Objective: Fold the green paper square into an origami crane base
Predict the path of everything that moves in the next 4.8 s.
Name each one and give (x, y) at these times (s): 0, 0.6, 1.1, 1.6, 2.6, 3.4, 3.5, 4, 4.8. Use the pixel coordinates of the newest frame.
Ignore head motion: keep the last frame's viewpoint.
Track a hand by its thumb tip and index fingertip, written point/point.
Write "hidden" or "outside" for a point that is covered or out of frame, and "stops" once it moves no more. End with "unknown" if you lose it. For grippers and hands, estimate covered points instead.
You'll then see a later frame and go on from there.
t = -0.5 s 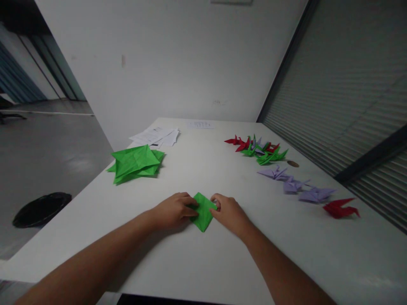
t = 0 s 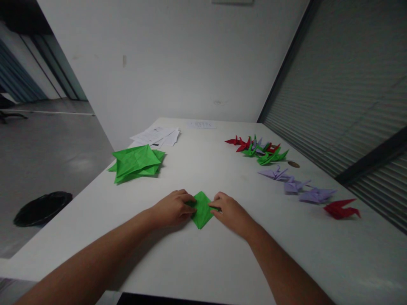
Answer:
folded green origami paper: (202, 209) (201, 209) (199, 210) (198, 213) (193, 201) (203, 211) stops
left hand: (191, 215)/(195, 216) (188, 212)/(188, 215) (191, 207)/(195, 199) (190, 199)/(192, 196) (194, 194)/(191, 192) (192, 205)/(197, 195) (194, 207)/(200, 205) (193, 216)/(203, 217) (191, 215)/(204, 216)
right hand: (212, 210)/(207, 209) (213, 211)/(209, 210) (212, 211)/(208, 197) (208, 205)/(207, 197) (203, 218)/(190, 208) (212, 200)/(211, 200) (212, 200)/(212, 200) (215, 208)/(213, 206) (218, 212)/(210, 211)

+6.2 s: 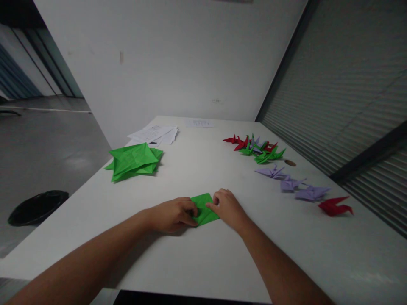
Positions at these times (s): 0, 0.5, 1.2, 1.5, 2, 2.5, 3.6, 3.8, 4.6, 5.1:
left hand: (189, 224)/(198, 231) (187, 229)/(195, 229) (183, 205)/(197, 203) (183, 207)/(197, 204) (190, 206)/(196, 203) (193, 210)/(198, 207) (194, 206)/(195, 209) (194, 206)/(194, 209) (195, 206)/(193, 211) (196, 223)/(197, 213)
right hand: (208, 203)/(215, 206) (211, 204)/(207, 207) (209, 206)/(202, 210) (210, 208)/(200, 211) stops

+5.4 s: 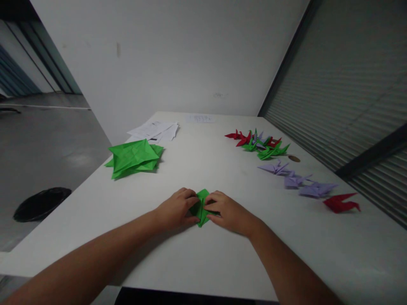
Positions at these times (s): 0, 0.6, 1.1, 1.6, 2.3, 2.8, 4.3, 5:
folded green origami paper: (202, 208) (206, 207) (206, 206) (205, 204) (202, 191) (199, 199) (205, 204) (203, 207)
left hand: (198, 220)/(201, 206) (198, 221)/(203, 212) (198, 220)/(202, 212) (198, 211)/(201, 207) (203, 207)/(205, 200) (198, 196)/(198, 191) (193, 213)/(204, 212) (195, 218)/(196, 222)
right hand: (208, 216)/(203, 217) (213, 203)/(208, 197) (212, 204)/(209, 192) (210, 200)/(209, 189) (204, 216)/(200, 192) (210, 201)/(207, 194) (219, 207)/(206, 207) (208, 205)/(211, 208)

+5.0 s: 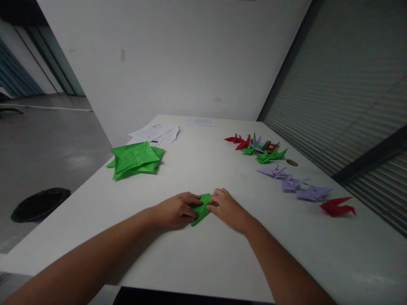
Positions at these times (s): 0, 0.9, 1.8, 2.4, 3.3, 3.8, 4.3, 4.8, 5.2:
left hand: (194, 220)/(195, 224) (188, 225)/(195, 231) (180, 204)/(196, 199) (185, 200)/(195, 198) (188, 204)/(195, 201) (194, 216)/(201, 218) (194, 222)/(202, 221) (189, 240)/(199, 232) (189, 239)/(203, 228)
right hand: (207, 207)/(210, 209) (208, 203)/(214, 204) (211, 204)/(203, 208) (210, 206)/(201, 208) (202, 209)/(198, 211) (212, 206)/(205, 209) (206, 214)/(204, 212) (203, 227)/(202, 210) (204, 231)/(202, 206)

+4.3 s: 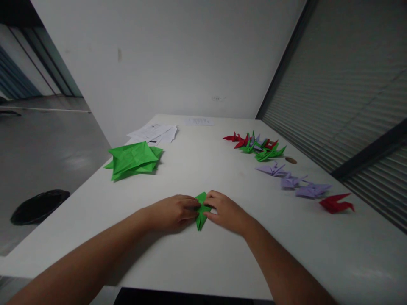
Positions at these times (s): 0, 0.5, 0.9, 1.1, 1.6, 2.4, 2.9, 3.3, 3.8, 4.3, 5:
left hand: (192, 221)/(201, 221) (188, 239)/(198, 232) (187, 239)/(201, 227) (191, 220)/(203, 201) (192, 217)/(193, 215) (189, 213)/(196, 197) (194, 204)/(190, 194) (193, 207)/(192, 185) (192, 202)/(188, 191) (187, 203)/(191, 204) (188, 210)/(194, 209)
right hand: (205, 213)/(203, 211) (201, 226)/(201, 210) (203, 230)/(201, 205) (204, 224)/(200, 201) (209, 224)/(209, 219) (207, 218)/(202, 188) (204, 212)/(204, 200) (204, 205)/(210, 202) (207, 202)/(211, 195) (210, 206)/(208, 204) (210, 206)/(204, 206)

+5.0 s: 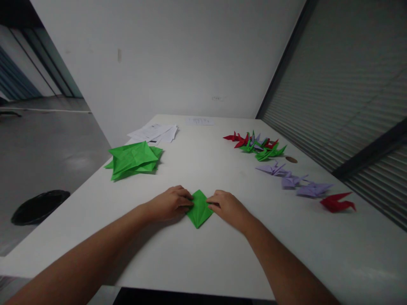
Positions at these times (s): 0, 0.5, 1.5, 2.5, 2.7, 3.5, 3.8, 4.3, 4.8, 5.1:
left hand: (189, 209)/(195, 209) (190, 215)/(196, 201) (189, 217)/(192, 202) (183, 202)/(192, 194) stops
right hand: (210, 206)/(205, 206) (204, 221)/(201, 209) (210, 208)/(207, 212) (209, 204)/(203, 198) (210, 205)/(203, 198) (205, 201)/(204, 198) stops

